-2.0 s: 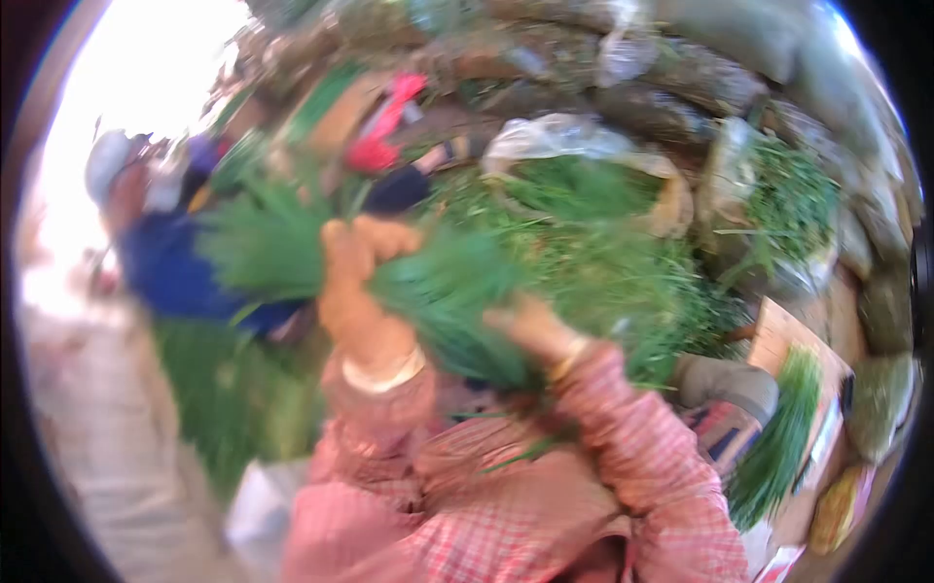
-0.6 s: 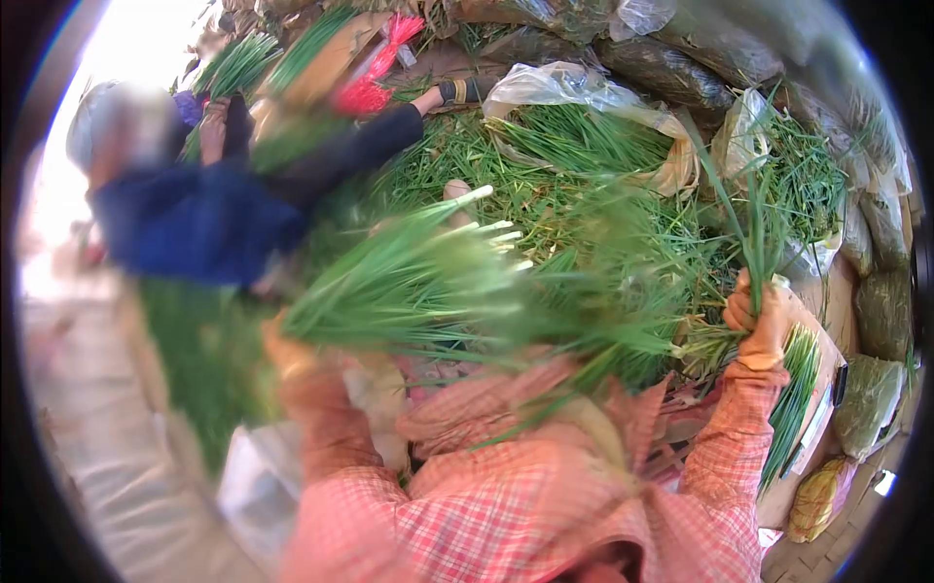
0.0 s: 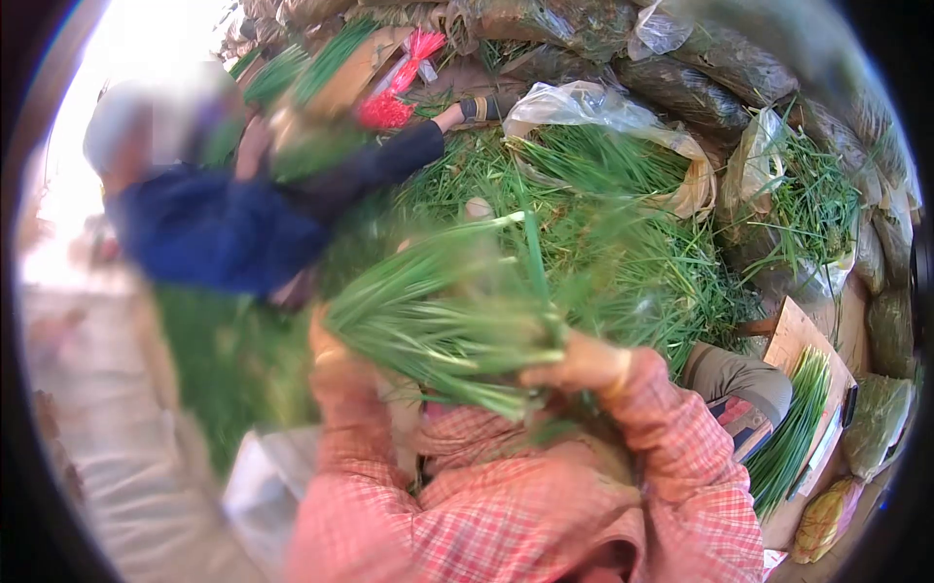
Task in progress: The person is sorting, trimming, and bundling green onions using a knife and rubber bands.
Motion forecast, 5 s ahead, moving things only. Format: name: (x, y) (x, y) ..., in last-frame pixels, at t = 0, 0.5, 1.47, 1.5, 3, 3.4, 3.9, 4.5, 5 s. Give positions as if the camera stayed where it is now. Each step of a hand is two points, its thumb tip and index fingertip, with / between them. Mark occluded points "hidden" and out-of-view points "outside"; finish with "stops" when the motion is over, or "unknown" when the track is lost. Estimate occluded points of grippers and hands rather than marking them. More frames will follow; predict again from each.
bunch of green onions: (430, 318) (425, 321) (425, 248) (425, 247) (445, 282) (424, 287) (440, 306) (451, 305) (459, 310)
left hand: (322, 308)/(342, 298) (295, 298)/(308, 305) (272, 236)/(298, 223) (272, 245)/(298, 233) (312, 281)/(334, 276) (276, 283)/(293, 295) (292, 277)/(318, 271) (315, 300)/(334, 289) (319, 299)/(343, 288)
right hand: (529, 371)/(507, 328) (732, 332)/(733, 309) (705, 249)/(693, 258) (710, 257)/(698, 264) (596, 270)/(615, 244) (510, 296)/(517, 285) (537, 345)/(548, 346) (572, 379)/(591, 355) (626, 355)/(624, 335)

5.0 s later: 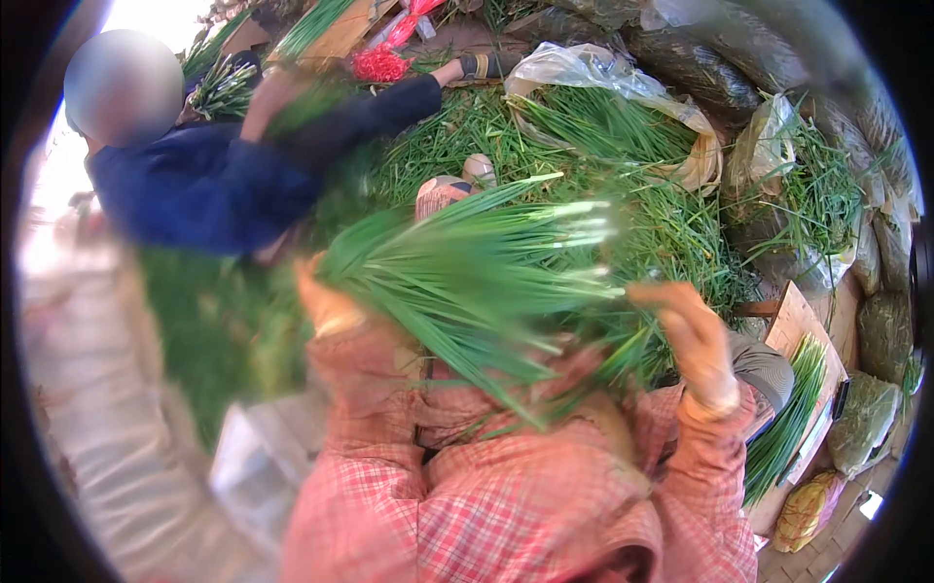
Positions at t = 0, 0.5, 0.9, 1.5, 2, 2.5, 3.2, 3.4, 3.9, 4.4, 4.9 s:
bunch of green onions: (452, 274) (448, 267) (450, 282) (450, 275) (453, 289) (446, 287) (458, 285) (462, 288) (466, 281) (479, 302) (477, 306)
left hand: (301, 259)/(327, 247) (292, 252)/(318, 249) (295, 246)/(319, 246) (293, 244)/(314, 248) (303, 246)/(323, 249) (293, 251)/(311, 263) (304, 264)/(323, 256) (312, 264)/(334, 258) (327, 266)/(357, 257) (325, 270)/(352, 261) (332, 265)/(357, 263)
right hand: (645, 332)/(642, 309) (562, 250)/(555, 243) (703, 300)/(711, 283) (576, 235)/(587, 241) (736, 315)/(742, 302) (538, 306)/(538, 301) (572, 380)/(578, 376) (658, 411)/(658, 397) (535, 373)/(531, 362) (548, 536)/(541, 521) (568, 350)/(574, 347)

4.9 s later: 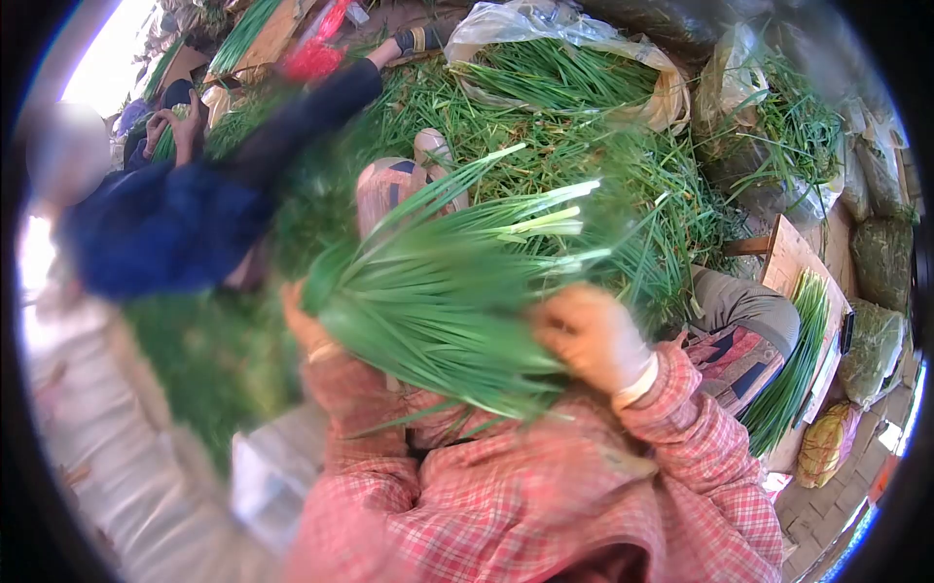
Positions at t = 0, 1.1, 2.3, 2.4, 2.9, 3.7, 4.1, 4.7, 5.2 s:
bunch of green onions: (438, 299) (446, 302) (575, 12) (618, 17) outside outside outside (800, 238) (546, 244)
left hand: (288, 283)/(312, 275) (304, 260)/(337, 247) unknown
right hand: (542, 335)/(549, 329) (585, 273)/(582, 259) (644, 227)/(640, 225) (662, 233)/(656, 232) (655, 295)/(658, 284) (710, 252)/(718, 244) (741, 307)/(593, 302) (774, 279)/(730, 234) (503, 390)/(482, 326)

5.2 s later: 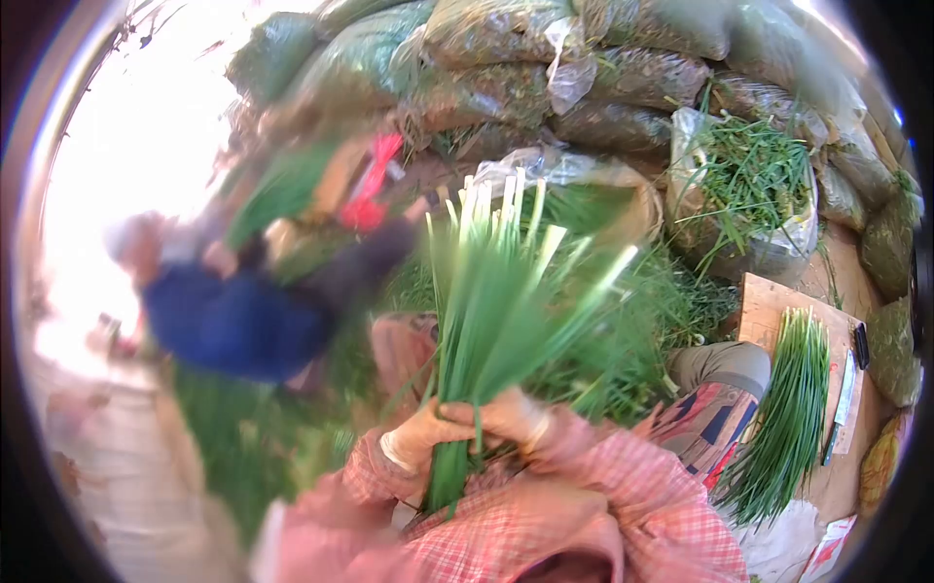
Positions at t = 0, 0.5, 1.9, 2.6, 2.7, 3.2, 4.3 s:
bunch of green onions: (482, 335) (443, 362) (463, 350) (479, 356) (477, 359) (490, 376) (468, 358)
left hand: (473, 432)/(476, 387) (445, 442)/(454, 427) (446, 427)/(443, 398) (453, 416)/(460, 395) (450, 416)/(456, 396) (461, 436)/(463, 413) (432, 420)/(436, 391)
right hand: (448, 405)/(443, 378) (505, 339)/(517, 326) (545, 352)/(552, 329) (504, 486)/(487, 467) (524, 377)/(516, 354) (586, 328)/(579, 322) (648, 341)/(656, 321)

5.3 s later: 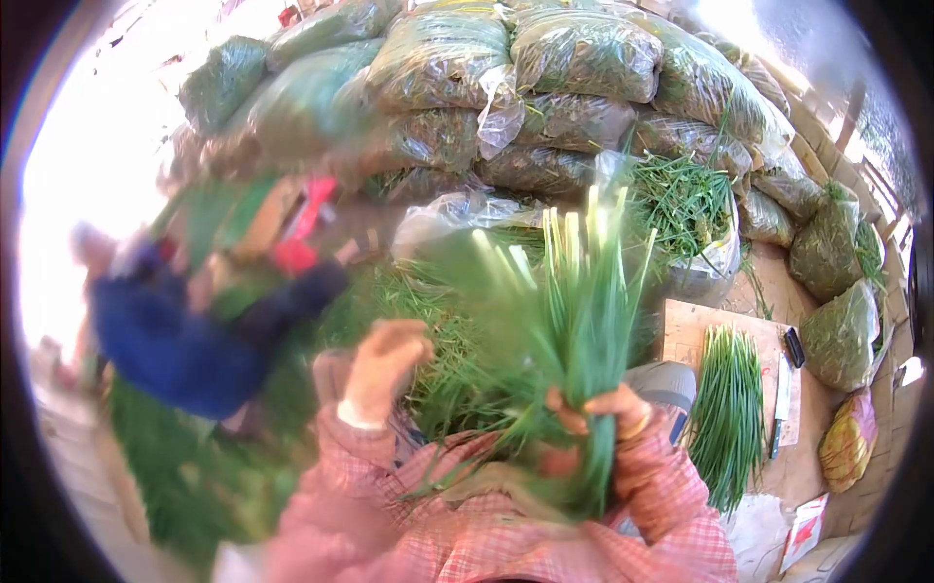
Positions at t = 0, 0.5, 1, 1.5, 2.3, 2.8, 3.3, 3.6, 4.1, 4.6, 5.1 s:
bunch of green onions: (584, 343) (552, 390) (550, 396) (556, 391) (509, 405) (535, 444) (520, 424) (532, 433) (534, 433) (545, 446) (546, 448)
left hand: (426, 360)/(425, 328) (485, 376)/(475, 333) (490, 391)/(487, 385) (413, 382)/(434, 353) (492, 371)/(538, 340) (517, 361)/(533, 352) (506, 360)/(524, 340) (517, 378)/(545, 344) (522, 364)/(550, 345) (548, 393)/(554, 341) (550, 403)/(567, 362)
right hand: (593, 407)/(556, 397) (542, 469)/(522, 433) (542, 470)/(525, 441) (563, 456)/(533, 432) (482, 233)/(470, 226) (443, 348)/(456, 348) (534, 399)/(540, 391) (565, 390)/(561, 388) (554, 390)/(559, 378) (547, 399)/(551, 388) (605, 279)/(602, 262)

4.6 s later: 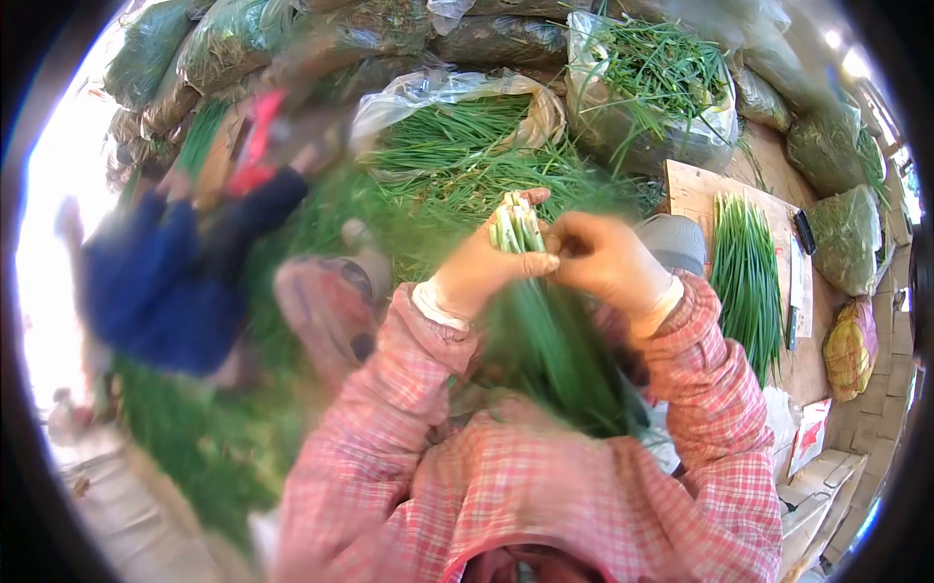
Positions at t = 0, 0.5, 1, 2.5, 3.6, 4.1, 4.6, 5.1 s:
bunch of green onions: (555, 335) (558, 338) (561, 348) (492, 135) (417, 186) (390, 197) (387, 195) (352, 238)
left hand: (550, 262)/(548, 196) (556, 274)/(569, 219) (492, 239)/(504, 229) (401, 315)/(385, 260) (469, 351)/(485, 341) (468, 327)/(472, 308) (474, 323)/(477, 309) (430, 293)/(435, 287)
right hand: (550, 271)/(552, 256) (607, 109)/(599, 89) (488, 205)/(479, 200) (436, 201)/(431, 183) (468, 308)/(459, 280) (345, 176)/(346, 145) (359, 192)/(372, 178) (640, 198)/(638, 183)

